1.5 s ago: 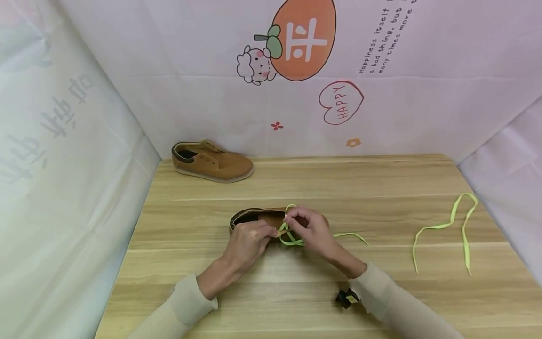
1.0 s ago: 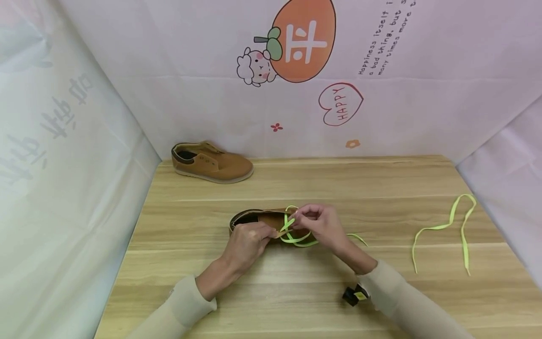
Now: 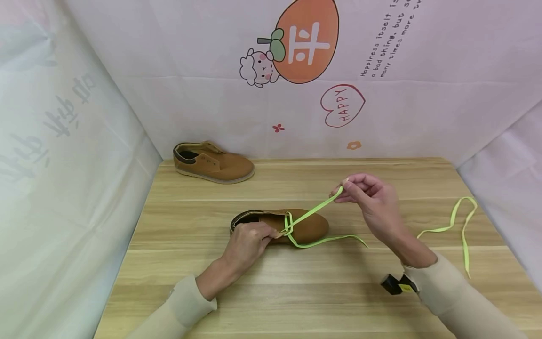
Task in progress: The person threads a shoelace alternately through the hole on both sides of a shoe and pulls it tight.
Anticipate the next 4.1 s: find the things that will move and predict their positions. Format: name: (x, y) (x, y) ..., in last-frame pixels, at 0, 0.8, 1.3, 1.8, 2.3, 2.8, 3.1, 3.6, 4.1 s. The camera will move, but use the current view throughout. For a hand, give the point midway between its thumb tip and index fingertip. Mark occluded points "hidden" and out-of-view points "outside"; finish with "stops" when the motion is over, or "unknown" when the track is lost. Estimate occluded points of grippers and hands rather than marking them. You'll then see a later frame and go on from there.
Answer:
neon green shoelace: (296, 226) (295, 224) (295, 229) (299, 241) stops
left hand: (282, 237) (281, 235) (281, 232) (281, 230) (282, 229) (282, 230) (282, 230) (282, 230) (276, 222)
right hand: (347, 186) (359, 170) (355, 202) (333, 264) (306, 297) (298, 301) (299, 302) (312, 282) (341, 252)

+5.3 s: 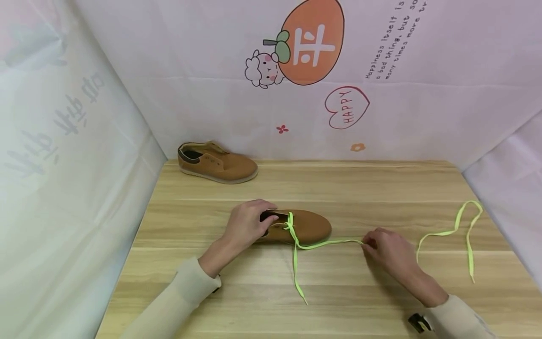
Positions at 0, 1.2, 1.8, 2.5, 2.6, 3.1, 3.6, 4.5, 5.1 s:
right hand: (369, 246) (361, 218) (343, 203) (314, 206) (311, 204) (300, 204) (295, 207) (288, 212) (289, 211)

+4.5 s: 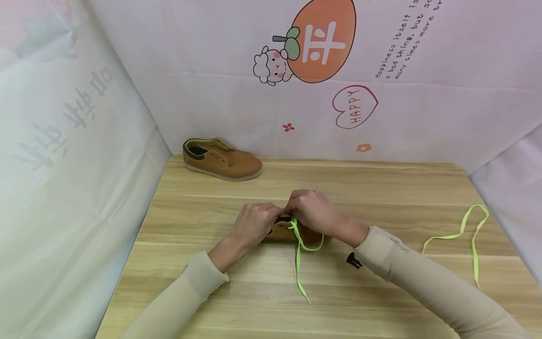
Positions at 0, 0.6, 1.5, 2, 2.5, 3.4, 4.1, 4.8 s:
neon green shoelace: (301, 243) (300, 243) (301, 244) (302, 243) (301, 242) (298, 228) stops
right hand: (293, 211) (294, 210) (292, 210) (288, 211) (291, 207) (305, 182) (308, 171) (313, 173)

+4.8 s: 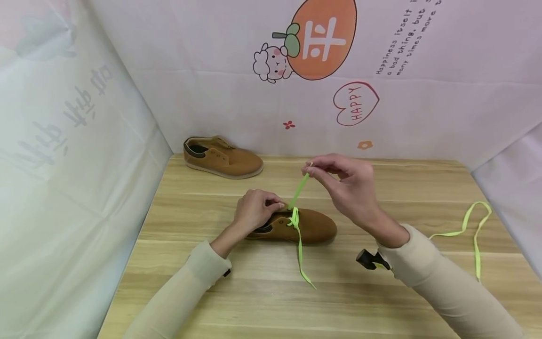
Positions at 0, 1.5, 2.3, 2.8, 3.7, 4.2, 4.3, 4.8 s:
neon green shoelace: (296, 222) (298, 229) (298, 231) (297, 233) (297, 238) (299, 242) (299, 242) (300, 248)
left hand: (289, 205) (282, 215) (283, 226) stops
right hand: (313, 171) (303, 200) (294, 213) (293, 216) (293, 219) (290, 222) stops

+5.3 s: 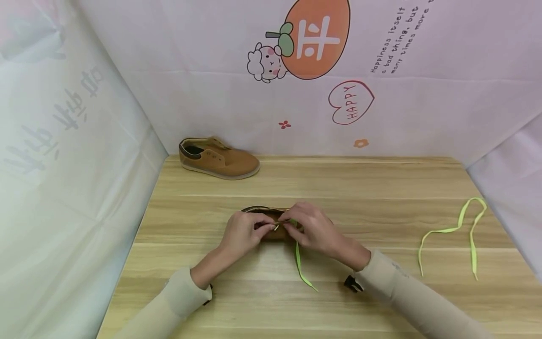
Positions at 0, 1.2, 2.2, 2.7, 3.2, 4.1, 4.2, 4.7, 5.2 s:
neon green shoelace: (298, 254) (300, 259) (294, 226) (295, 225) (295, 225) (295, 227) (295, 229) (293, 240) (291, 236)
right hand: (287, 224) (284, 228) (310, 218) (338, 209) (356, 204) (352, 219) (349, 223) (317, 258) (298, 279)

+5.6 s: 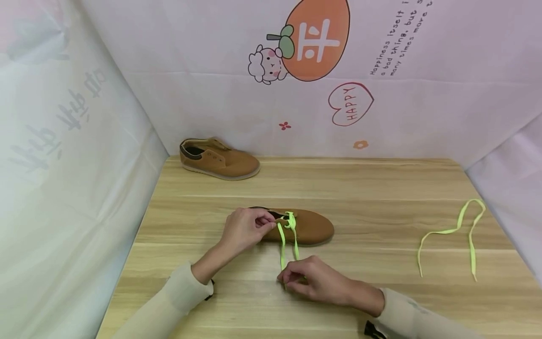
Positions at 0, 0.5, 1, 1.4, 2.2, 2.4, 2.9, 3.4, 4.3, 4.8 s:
left hand: (280, 225) (281, 225) (277, 216) (275, 208) (280, 212) stops
right hand: (290, 285) (299, 279) (311, 282) (305, 280) (305, 274) (304, 274) (301, 268) (300, 243) (292, 218) (290, 217)

